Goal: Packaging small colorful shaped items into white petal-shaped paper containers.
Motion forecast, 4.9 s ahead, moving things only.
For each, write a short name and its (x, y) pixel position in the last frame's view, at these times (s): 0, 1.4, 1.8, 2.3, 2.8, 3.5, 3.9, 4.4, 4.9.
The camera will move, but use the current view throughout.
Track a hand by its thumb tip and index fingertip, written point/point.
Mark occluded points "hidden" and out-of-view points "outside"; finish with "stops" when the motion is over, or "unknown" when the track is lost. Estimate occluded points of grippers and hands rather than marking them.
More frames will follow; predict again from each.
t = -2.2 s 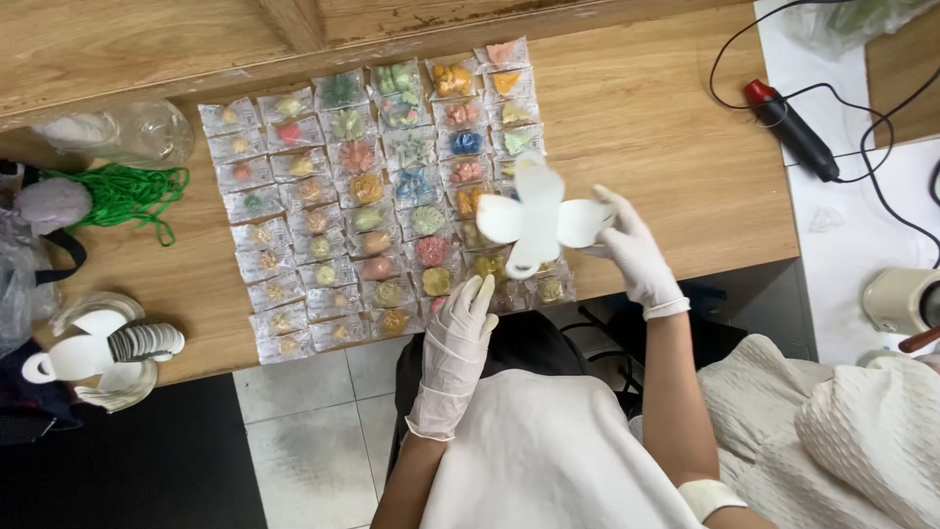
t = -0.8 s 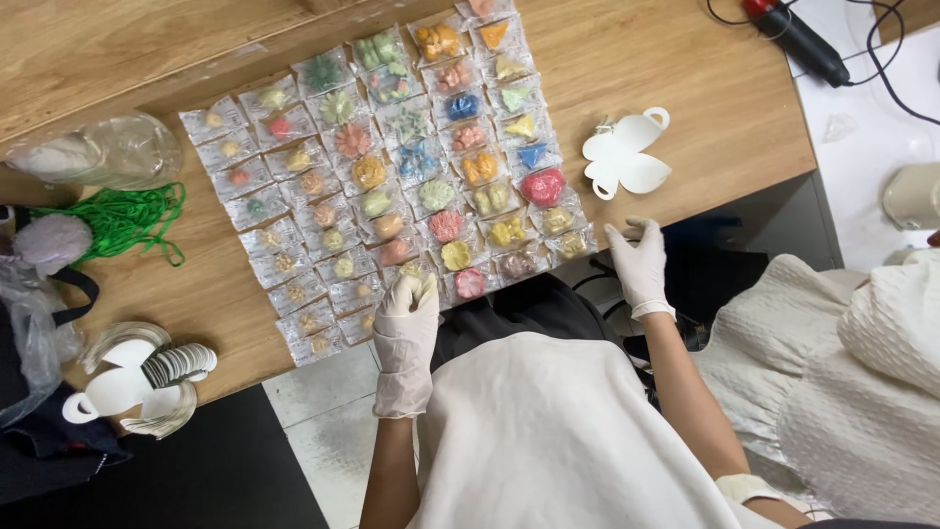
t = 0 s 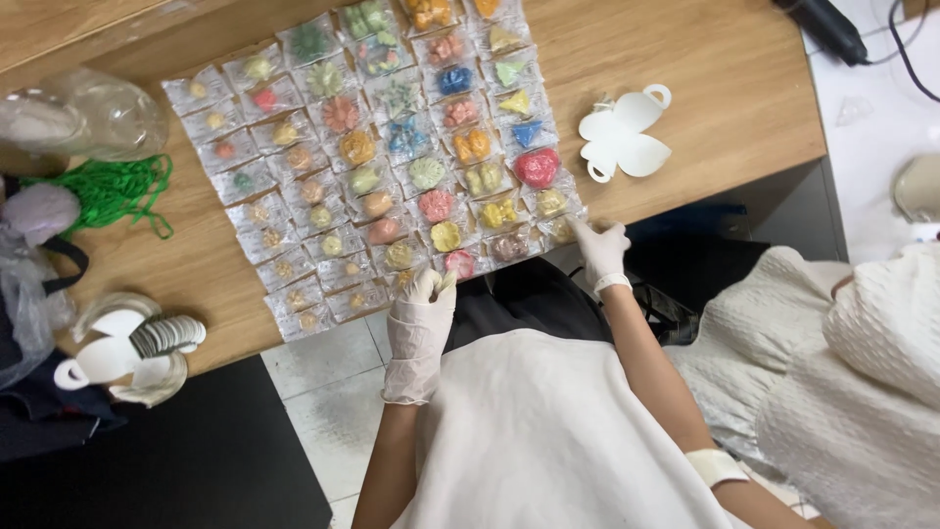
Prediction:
white and green petal-shaped paper container: (623, 135) (623, 135) (623, 135) (623, 135) (623, 135) (623, 135) (623, 135) (613, 139) (614, 160)
pale yellow shaped item in clear packet: (561, 231) (561, 231) (561, 231) (561, 231) (558, 235) (603, 152) (605, 145) (599, 149) (601, 163)
left hand: (454, 275)/(436, 295) (294, 342)/(282, 364) (302, 337)/(291, 360) (294, 341)/(297, 352) (386, 350)/(373, 370) (593, 246)/(572, 213) (584, 240)/(564, 210) (582, 243)/(562, 220) (600, 193)/(575, 182)
right hand: (567, 217)/(606, 222) (450, 278)/(468, 257) (467, 275)/(483, 260) (541, 229)/(583, 240) (563, 223)/(599, 233) (607, 147)/(633, 125) (604, 146)/(635, 128) (620, 122)/(661, 98) (645, 149)/(648, 142)

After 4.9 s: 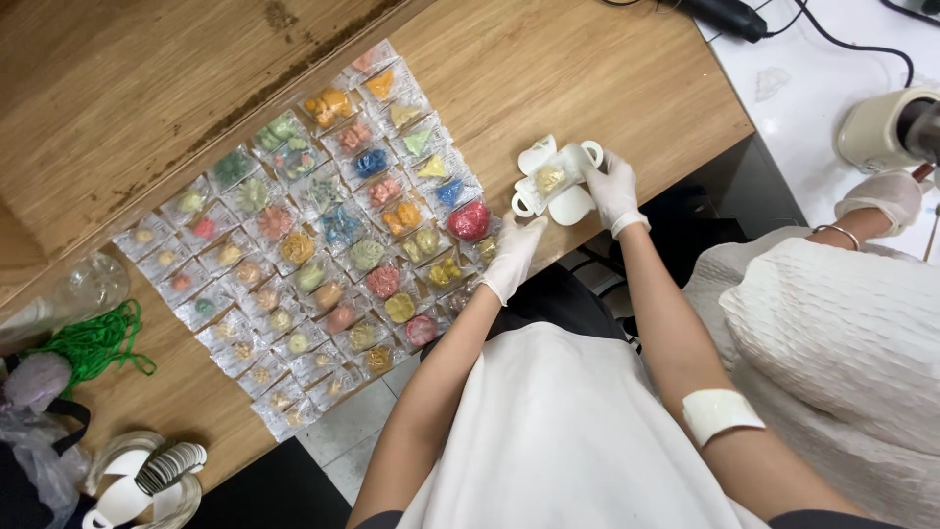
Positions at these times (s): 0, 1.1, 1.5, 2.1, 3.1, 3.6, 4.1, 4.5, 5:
left hand: (545, 218)/(521, 209) (546, 217)/(547, 162) (534, 186)/(551, 167) (524, 188)/(543, 155) (540, 205)/(545, 151) (549, 200)/(560, 153) (536, 194)/(544, 186) (534, 188)/(535, 189) (517, 184)/(511, 140)
right hand: (578, 166)/(581, 156) (582, 184)/(588, 176) (577, 183)/(581, 177) (549, 186)/(573, 163) (555, 183)/(574, 164) (554, 193)/(566, 163) (554, 196)/(549, 174) (554, 201)/(561, 174) (555, 195)/(557, 183)

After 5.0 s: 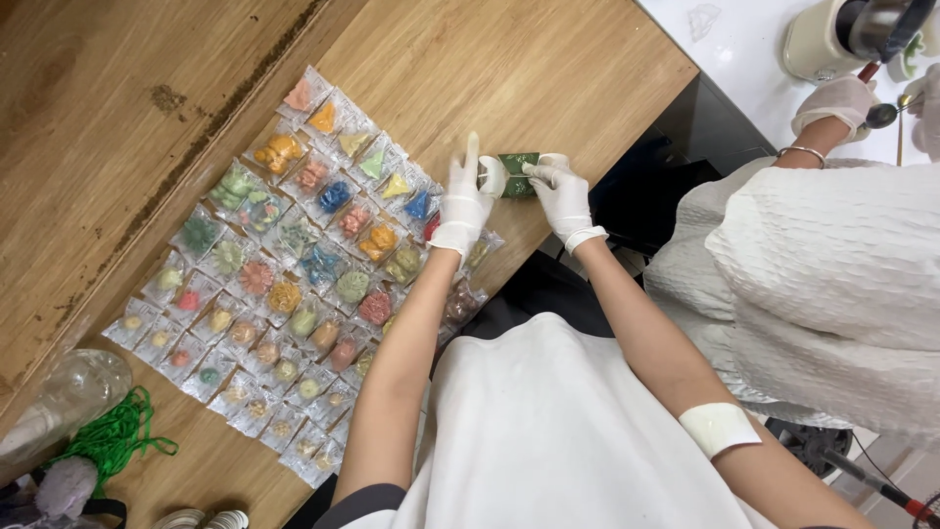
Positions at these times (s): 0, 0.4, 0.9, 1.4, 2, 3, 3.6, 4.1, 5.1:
white and green petal-shaped paper container: (517, 173) (520, 174) (524, 175) (530, 174) (523, 181) (517, 176) (522, 178) (523, 176) (450, 101)
left hand: (488, 176)/(471, 134) (503, 195)/(512, 151) (507, 196)/(520, 149) (516, 176)/(521, 166) (525, 159)/(520, 144) (500, 184)/(497, 162) (517, 185)/(506, 156) (520, 185)/(508, 155) (449, 253)/(429, 231)
right hand: (528, 179)/(527, 167) (527, 178)/(528, 167) (539, 172)/(534, 162) (539, 170)/(541, 162) (557, 151)/(547, 133) (527, 176)/(529, 166) (540, 173)/(535, 166) (539, 174)/(541, 168) (457, 98)/(453, 88)

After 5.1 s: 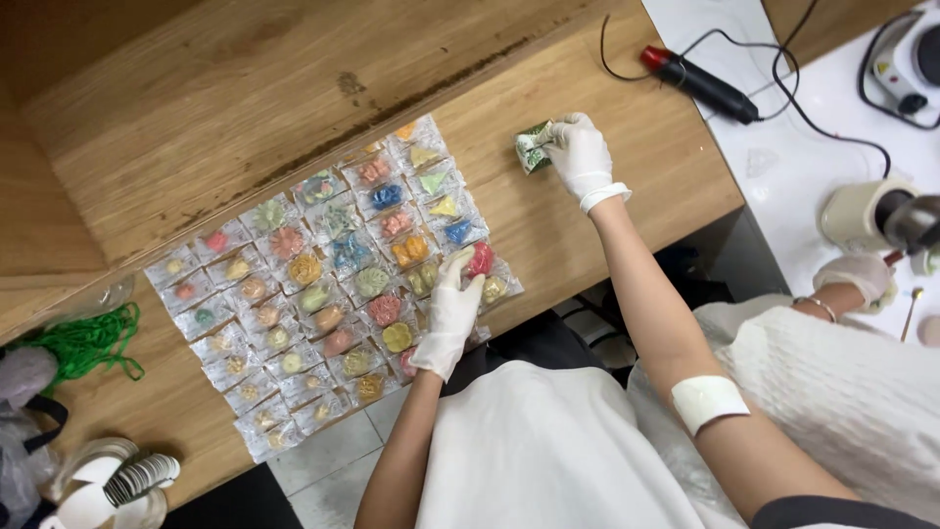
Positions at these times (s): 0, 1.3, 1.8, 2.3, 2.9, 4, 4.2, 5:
white and green petal-shaped paper container: (535, 147) hidden (463, 98) stops
white and green petal-shaped paper container: (91, 497) (91, 497) (91, 497) (109, 486) outside (548, 228) (554, 242) (555, 227)
left hand: (480, 276)/(470, 250) (416, 357)/(400, 340) (338, 370)/(330, 358) (166, 462)/(124, 469) outside (497, 313)/(489, 268) (484, 290)/(473, 258) (495, 305)/(502, 278)
right hand: (543, 147)/(543, 138) (523, 86)/(525, 74) (528, 220)/(523, 212) (430, 315)/(434, 295) (443, 340)/(442, 323) (562, 237)/(566, 230) (570, 234)/(593, 214) (510, 280)/(523, 284)

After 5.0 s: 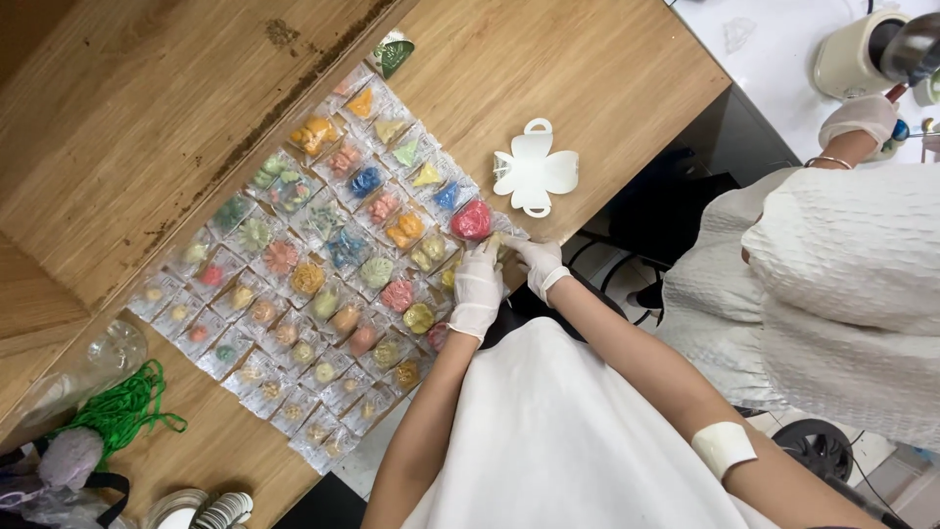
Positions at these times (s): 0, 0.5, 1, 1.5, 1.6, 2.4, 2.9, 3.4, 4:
white and green petal-shaped paper container: (535, 169) (535, 169) (531, 176) (522, 179) (523, 178) (522, 188) (532, 187) (527, 182) (529, 180)
pale yellow shaped item in clear packet: (499, 244) (508, 249) (537, 172) (526, 178) (525, 177) (518, 187) (529, 187) (531, 187) hidden
left hand: (496, 266)/(495, 236) (508, 267)/(503, 250) (543, 240)/(539, 234) (538, 216)/(545, 232) (536, 220)/(544, 233) (511, 200)/(499, 209) (526, 190)/(497, 184) (522, 194)/(503, 177) (530, 207)/(526, 164)
right hand: (504, 237)/(518, 238) (515, 245)/(530, 234) (531, 184)/(550, 149) (521, 177)/(545, 141) (522, 176)/(545, 139) (542, 173)/(548, 164) (542, 182)/(558, 171) (534, 193)/(551, 172) (541, 198)/(539, 180)

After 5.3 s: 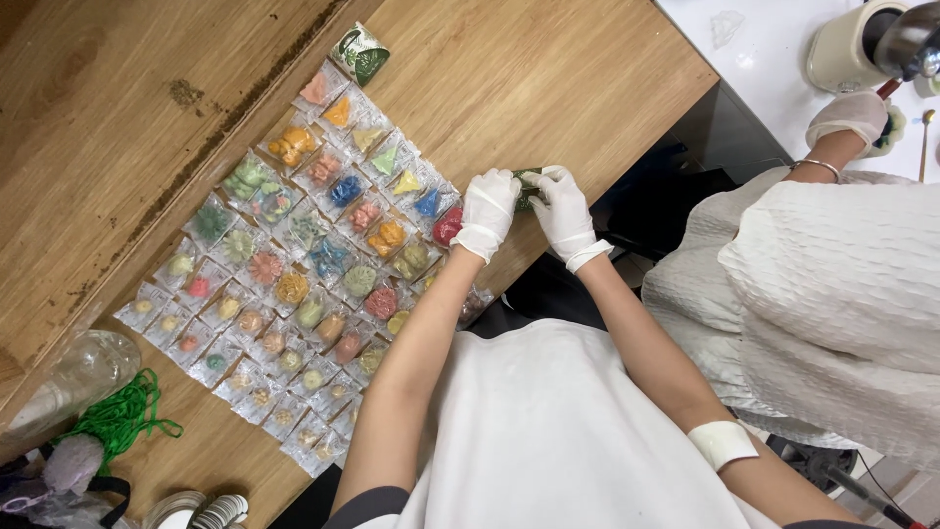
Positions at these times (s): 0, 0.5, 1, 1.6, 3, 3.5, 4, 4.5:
left hand: (514, 191)/(511, 191) (507, 210)/(493, 154) (513, 212)/(521, 165) (518, 211)/(526, 164) (525, 208)/(509, 183) (525, 207)/(521, 184) (527, 210)/(523, 185) (503, 233)/(489, 211)
right hand: (530, 201)/(528, 176) (535, 191)/(533, 180) (536, 191)/(537, 177) (544, 193)/(546, 174) (547, 201)/(549, 187) (547, 196)/(545, 189) (549, 197)/(550, 188) (534, 187)/(532, 177)

